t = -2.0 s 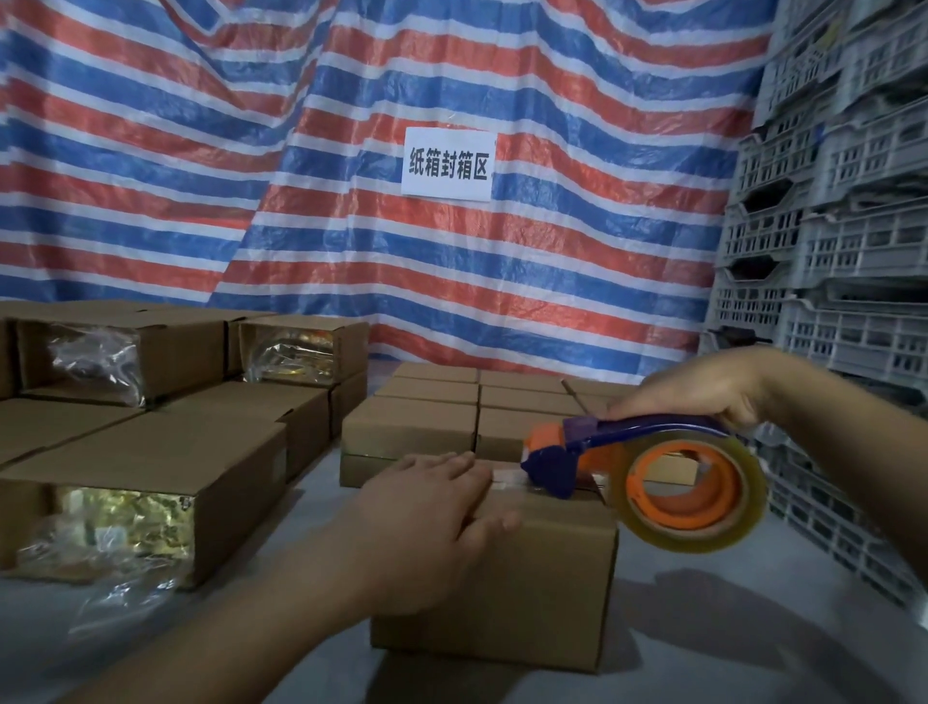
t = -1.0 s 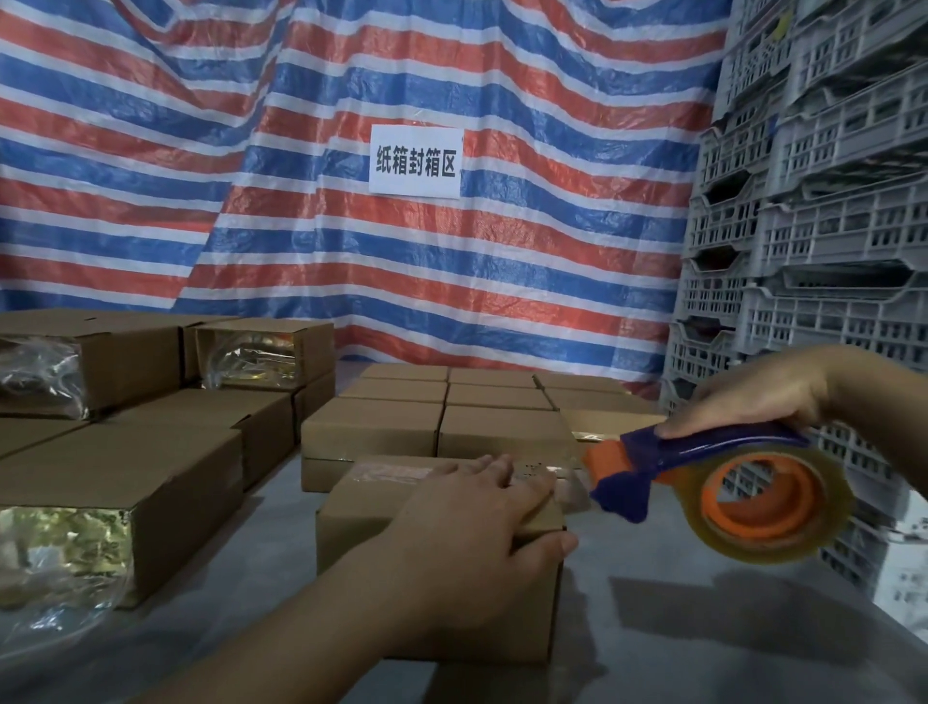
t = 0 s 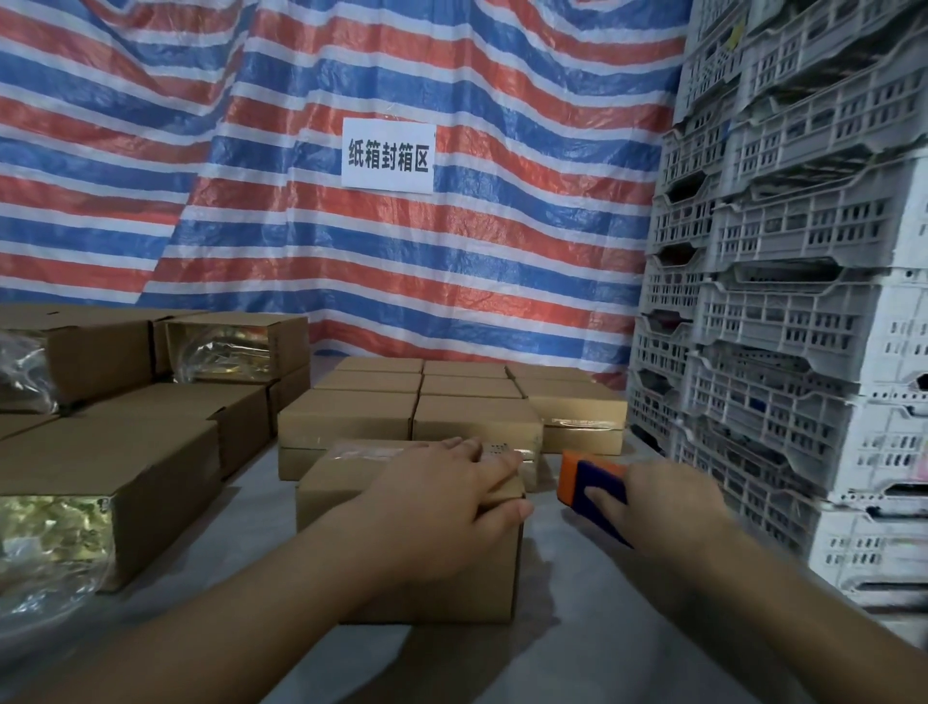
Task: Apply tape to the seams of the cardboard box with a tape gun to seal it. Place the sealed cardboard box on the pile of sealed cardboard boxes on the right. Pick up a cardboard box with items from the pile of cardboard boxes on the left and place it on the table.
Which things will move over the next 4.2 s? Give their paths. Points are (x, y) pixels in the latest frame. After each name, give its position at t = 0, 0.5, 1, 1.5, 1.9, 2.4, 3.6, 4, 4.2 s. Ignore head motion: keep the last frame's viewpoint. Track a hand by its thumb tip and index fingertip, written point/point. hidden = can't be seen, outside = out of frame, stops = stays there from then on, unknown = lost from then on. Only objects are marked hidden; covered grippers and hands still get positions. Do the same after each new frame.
blue and orange tape gun: (609, 496) (653, 521) stops
brown cardboard box: (410, 534) (410, 532) (407, 531) (401, 533) (465, 439) (625, 392) (605, 429) (594, 430) (594, 430)
left hand: (529, 501)/(524, 443) (527, 499)/(524, 447) (498, 500)/(481, 395) (327, 480)/(333, 463) (388, 360)/(386, 368) (582, 349)/(563, 368) (571, 427)/(573, 423) (539, 422)/(519, 453) (493, 437)/(451, 477)
right hand: (584, 486)/(622, 498) (532, 387)/(516, 384) (503, 445)/(501, 441) (456, 490)/(482, 441) (528, 382)/(534, 388) (654, 341)/(658, 379) (634, 408)/(630, 432) (575, 372)/(575, 389) (485, 399)/(495, 435)

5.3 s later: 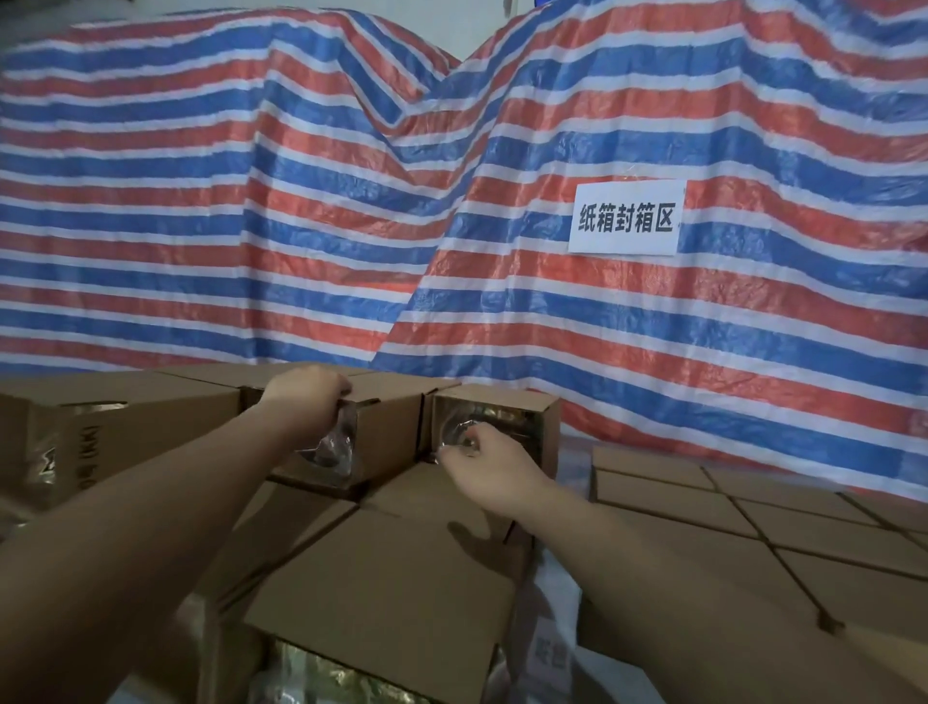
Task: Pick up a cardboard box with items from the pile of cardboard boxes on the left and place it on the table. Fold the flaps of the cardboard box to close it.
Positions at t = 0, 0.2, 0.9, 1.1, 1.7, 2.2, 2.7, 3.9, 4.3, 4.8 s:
brown cardboard box: (345, 428) (361, 388) (807, 635) outside outside outside outside outside outside outside
left hand: (329, 406)/(350, 394) (347, 354)/(358, 359) (857, 392)/(845, 302) outside outside outside outside outside/(826, 533) outside outside
right hand: (438, 444)/(450, 440) (420, 412)/(435, 393) outside/(890, 354) outside outside outside outside outside outside outside

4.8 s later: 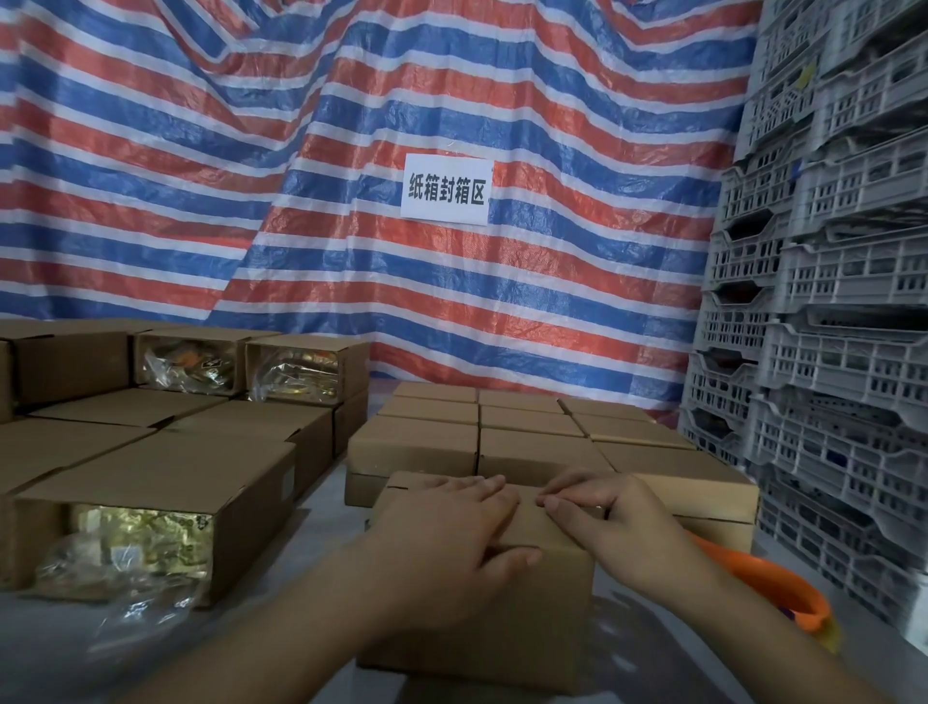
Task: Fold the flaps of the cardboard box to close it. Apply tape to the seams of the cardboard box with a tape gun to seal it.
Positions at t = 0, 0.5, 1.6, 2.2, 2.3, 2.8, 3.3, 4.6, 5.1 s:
blue and orange tape gun: (768, 588) (728, 607) (509, 431) (498, 429) (497, 428) (540, 451) (495, 457) (490, 461) (509, 462)
left hand: (543, 543)/(531, 469) (538, 545)/(529, 470) (400, 363)/(449, 427) (440, 374)/(454, 392) (435, 391)/(444, 394) (397, 440)/(402, 427) (341, 465)/(352, 492) (344, 471)/(340, 508) (390, 462)/(388, 499)
right hand: (540, 501)/(523, 508) (670, 527)/(713, 546) (514, 370)/(504, 395) (495, 369)/(489, 390) (497, 368)/(489, 391) (508, 394)/(514, 417) (444, 407)/(473, 431) (434, 418)/(455, 429) (462, 413)/(495, 436)

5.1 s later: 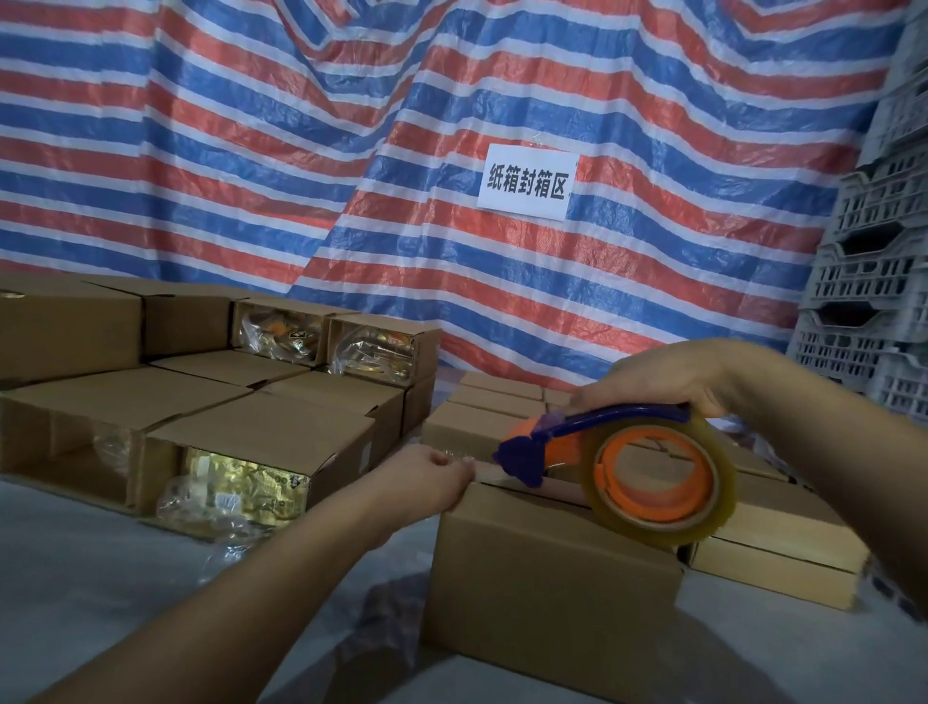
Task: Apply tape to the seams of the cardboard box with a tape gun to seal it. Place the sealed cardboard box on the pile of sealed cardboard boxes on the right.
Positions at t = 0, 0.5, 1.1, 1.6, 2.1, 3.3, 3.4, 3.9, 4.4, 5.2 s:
blue and orange tape gun: (626, 467) (752, 532) (874, 580) (885, 591) (871, 573) (916, 696) stops
brown cardboard box: (554, 584) (554, 584) (555, 590) (545, 579) (545, 578) (552, 583) (547, 583) (550, 580) (575, 478) (517, 341)
left hand: (474, 449)/(469, 486) (487, 413)/(460, 453) (609, 541)/(588, 468) (695, 593)/(686, 516) (702, 590)/(691, 526) (689, 534)/(657, 420) (636, 469)/(612, 391) (478, 514)/(473, 488) (496, 405)/(501, 411) (492, 316)/(493, 323)
right hand: (558, 410)/(586, 438) (679, 464)/(674, 484) (785, 512)/(802, 544) (805, 518)/(803, 553) (727, 533)/(769, 522) (659, 488)/(613, 491) (663, 489)/(615, 503) (664, 547)/(638, 518) (651, 456)/(631, 480) (552, 332)/(542, 336)

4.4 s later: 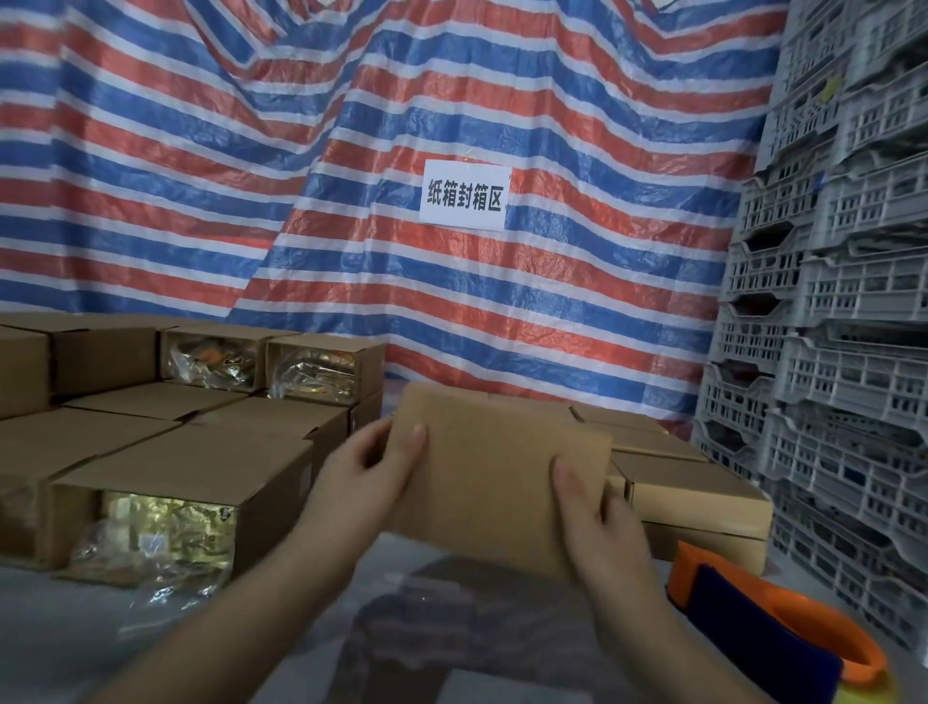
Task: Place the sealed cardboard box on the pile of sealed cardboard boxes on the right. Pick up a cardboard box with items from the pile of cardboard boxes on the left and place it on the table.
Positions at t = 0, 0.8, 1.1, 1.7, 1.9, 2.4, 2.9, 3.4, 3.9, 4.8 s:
brown cardboard box: (496, 482) (459, 352) (452, 368) stops
brown cardboard box: (17, 376) (17, 376) (17, 376) (17, 376) (17, 376) (17, 376) outside outside (335, 418) (527, 566)
left hand: (417, 419)/(425, 423) (433, 329)/(434, 335) (424, 341)/(425, 352) (413, 336)/(405, 336) (384, 304)/(385, 311) (173, 302)/(167, 329) outside (25, 201)/(47, 244) (477, 286)/(453, 353) (400, 454)/(435, 442)
right hand: (559, 454)/(551, 477) (492, 341)/(483, 344) (486, 352)/(476, 358) (494, 336)/(502, 346) (494, 321)/(494, 333) (339, 333)/(339, 352) outside outside/(17, 241) (444, 340)/(434, 357) (616, 465)/(585, 470)

